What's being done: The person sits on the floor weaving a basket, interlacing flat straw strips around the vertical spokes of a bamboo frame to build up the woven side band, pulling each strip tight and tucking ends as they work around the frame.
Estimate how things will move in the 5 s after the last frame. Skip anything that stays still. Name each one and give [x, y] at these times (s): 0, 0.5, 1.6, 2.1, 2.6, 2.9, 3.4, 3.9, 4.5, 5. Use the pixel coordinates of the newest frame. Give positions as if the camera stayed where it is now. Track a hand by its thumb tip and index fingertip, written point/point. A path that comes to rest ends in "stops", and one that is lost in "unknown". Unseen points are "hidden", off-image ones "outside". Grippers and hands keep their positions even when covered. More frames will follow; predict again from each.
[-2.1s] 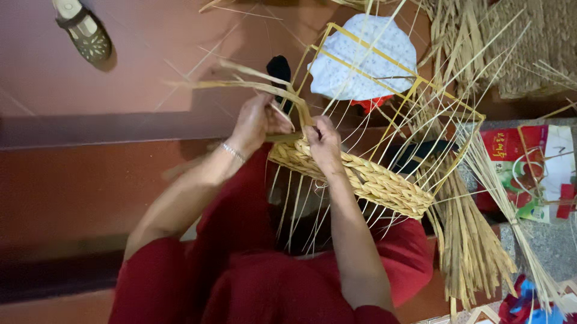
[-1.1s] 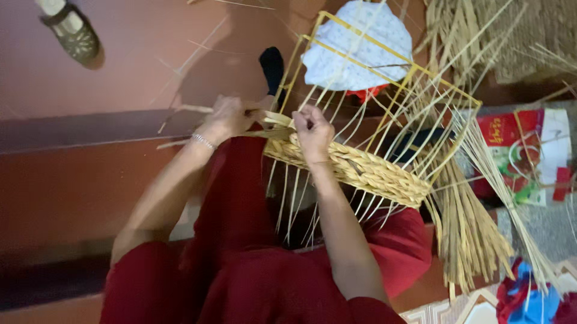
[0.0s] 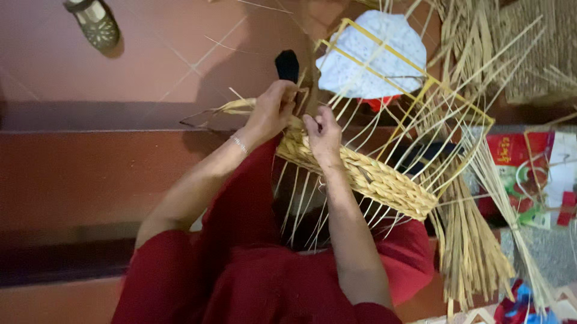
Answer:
partly woven basket on yellow frame: [371, 164] [368, 156] [368, 163] [361, 166] [360, 169] [359, 170] [333, 160] [323, 149] [311, 154] [312, 159]
tied bundle of thin pale sticks: [505, 207] [505, 207] [505, 207] [505, 207] [505, 207] [505, 207] [505, 207] [505, 207] [505, 207] [490, 245]
left hand: [290, 102]/[294, 87] [305, 93]/[310, 84] [243, 77]/[250, 82] [280, 100]/[276, 104] [276, 105]/[272, 104] [269, 100]/[266, 87] [228, 74]/[234, 84] [219, 76]/[227, 83] [219, 87]/[220, 91] [225, 86]/[224, 91]
right hand: [306, 118]/[312, 112] [297, 113]/[301, 111] [432, 232]/[433, 230] [403, 208]/[416, 203] [394, 207]/[410, 206] [393, 207]/[414, 203] [382, 234]/[394, 234] [441, 273]/[470, 284] [477, 244]/[503, 243] [489, 240]/[495, 242]

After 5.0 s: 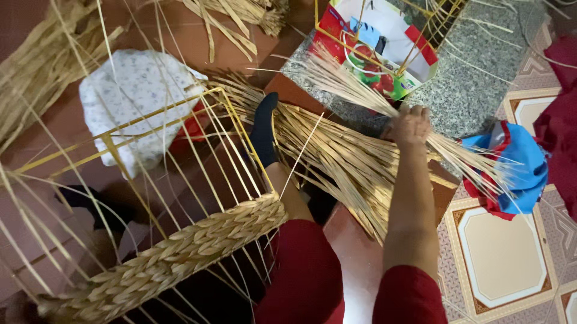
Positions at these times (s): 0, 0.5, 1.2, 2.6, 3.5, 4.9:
partly woven basket on yellow frame: [167, 234] [162, 218] [153, 243] stops
tied bundle of thin pale sticks: [397, 117] [434, 151] [330, 230] [321, 223] [302, 223] [395, 268]
single thin pale stick: hidden hidden hidden [207, 256] [254, 285] [257, 240]
left hand: [22, 270]/[35, 269] [30, 259]/[42, 261] [101, 284]/[99, 275] outside [188, 197]/[199, 192] [153, 201]/[164, 201]
right hand: [396, 111]/[403, 106] [453, 195]/[450, 200] [362, 272]/[359, 274] [352, 266]/[346, 265] [339, 259]/[333, 260] [300, 267]/[298, 246]

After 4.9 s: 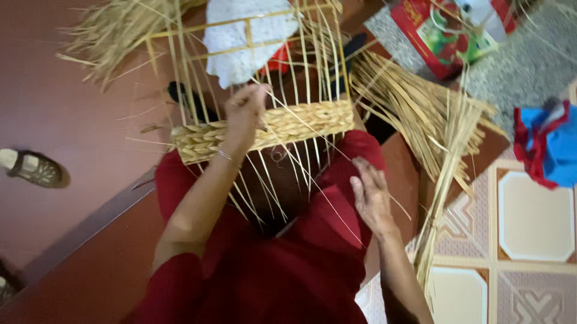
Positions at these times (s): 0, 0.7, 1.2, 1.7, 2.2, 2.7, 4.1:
partly woven basket on yellow frame: [266, 115] [266, 115] [266, 115] [266, 115] [266, 115] [266, 115] [168, 92]
single thin pale stick: [329, 144] [328, 155] [333, 165] [262, 101] [259, 128] [234, 107] [126, 131]
left hand: [263, 89]/[269, 93] [259, 99]/[251, 87] [304, 169]/[307, 160] [262, 93]/[270, 90] [235, 90]/[245, 81] [215, 86]/[221, 79] [167, 150]/[170, 145]
right hand: [357, 177]/[359, 162] [360, 182]/[357, 174] [352, 168]/[346, 157] [333, 154]/[325, 145] [289, 176]/[286, 171] [281, 167]/[274, 169] [187, 128]/[184, 120]

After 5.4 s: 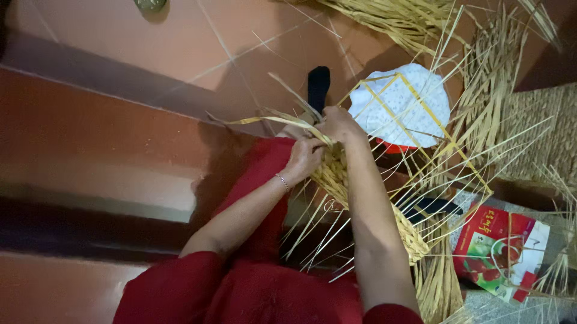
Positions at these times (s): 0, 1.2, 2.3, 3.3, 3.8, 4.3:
partly woven basket on yellow frame: [388, 189] [377, 194] [381, 195] [374, 199] [374, 194] [379, 201]
left hand: [324, 146]/[328, 141] [331, 129]/[325, 124] [338, 128]/[337, 133] [327, 142]/[325, 140] [328, 145]/[329, 140] [337, 144]/[335, 133]
right hand: [314, 126]/[324, 120] [347, 139]/[349, 130] [345, 148]/[343, 140] [328, 222]/[332, 228] [351, 194]/[362, 193] [351, 152]/[351, 146]

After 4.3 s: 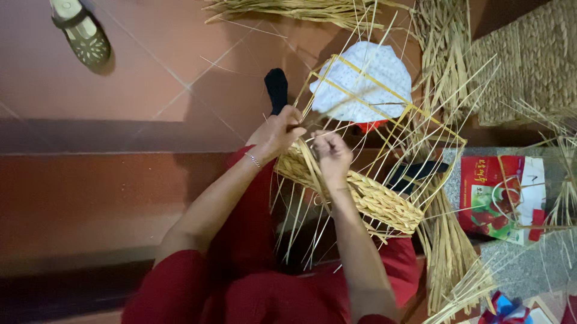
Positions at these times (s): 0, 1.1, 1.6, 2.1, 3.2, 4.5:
partly woven basket on yellow frame: [361, 176] [359, 182] [354, 184] [346, 187] [340, 182] [321, 169]
left hand: [302, 131]/[298, 122] [306, 134]/[303, 126] [288, 140]/[285, 139] [282, 145]/[280, 148] [266, 137]/[271, 136] [251, 131]/[254, 140]
right hand: [317, 135]/[316, 129] [313, 155]/[324, 161] [309, 187]/[328, 180] [317, 213]/[319, 213] [380, 226]/[397, 221] [409, 305]/[403, 294]

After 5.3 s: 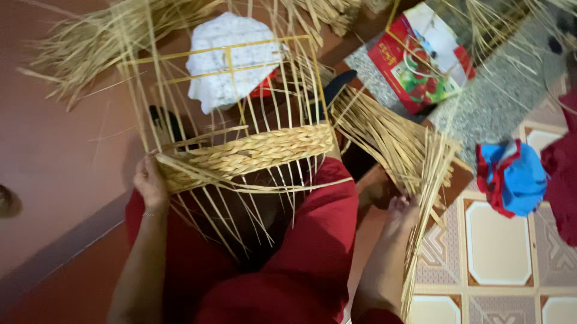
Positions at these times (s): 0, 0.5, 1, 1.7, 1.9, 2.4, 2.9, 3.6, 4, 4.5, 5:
partly woven basket on yellow frame: [242, 140] [247, 136] [250, 134] [255, 132] [252, 133] [256, 132] [255, 131] [256, 130] [255, 129] [253, 131] [258, 131]
flat straw strip: [383, 162] [439, 150] [406, 179] [268, 134] [270, 140] [273, 141] [279, 143] [279, 139] [277, 140] [270, 145] [286, 155]
left hand: [147, 153]/[157, 149] [152, 150]/[159, 146] [156, 147]/[156, 142] [178, 132]/[169, 129] [174, 141]/[168, 137] [178, 142]/[171, 139] [183, 140]/[182, 128] [181, 130]/[176, 130] [176, 126]/[168, 123] [189, 134]/[188, 130] [185, 143]/[179, 133]
right hand: [424, 190]/[417, 185] [532, 209]/[527, 203] [445, 138]/[453, 125] [203, 126]/[207, 124] [186, 129]/[191, 129] [193, 140]/[189, 138] [216, 161]/[216, 154] [188, 119]/[187, 115] [193, 117]/[192, 114] [193, 124]/[184, 115] [209, 138]/[219, 138]

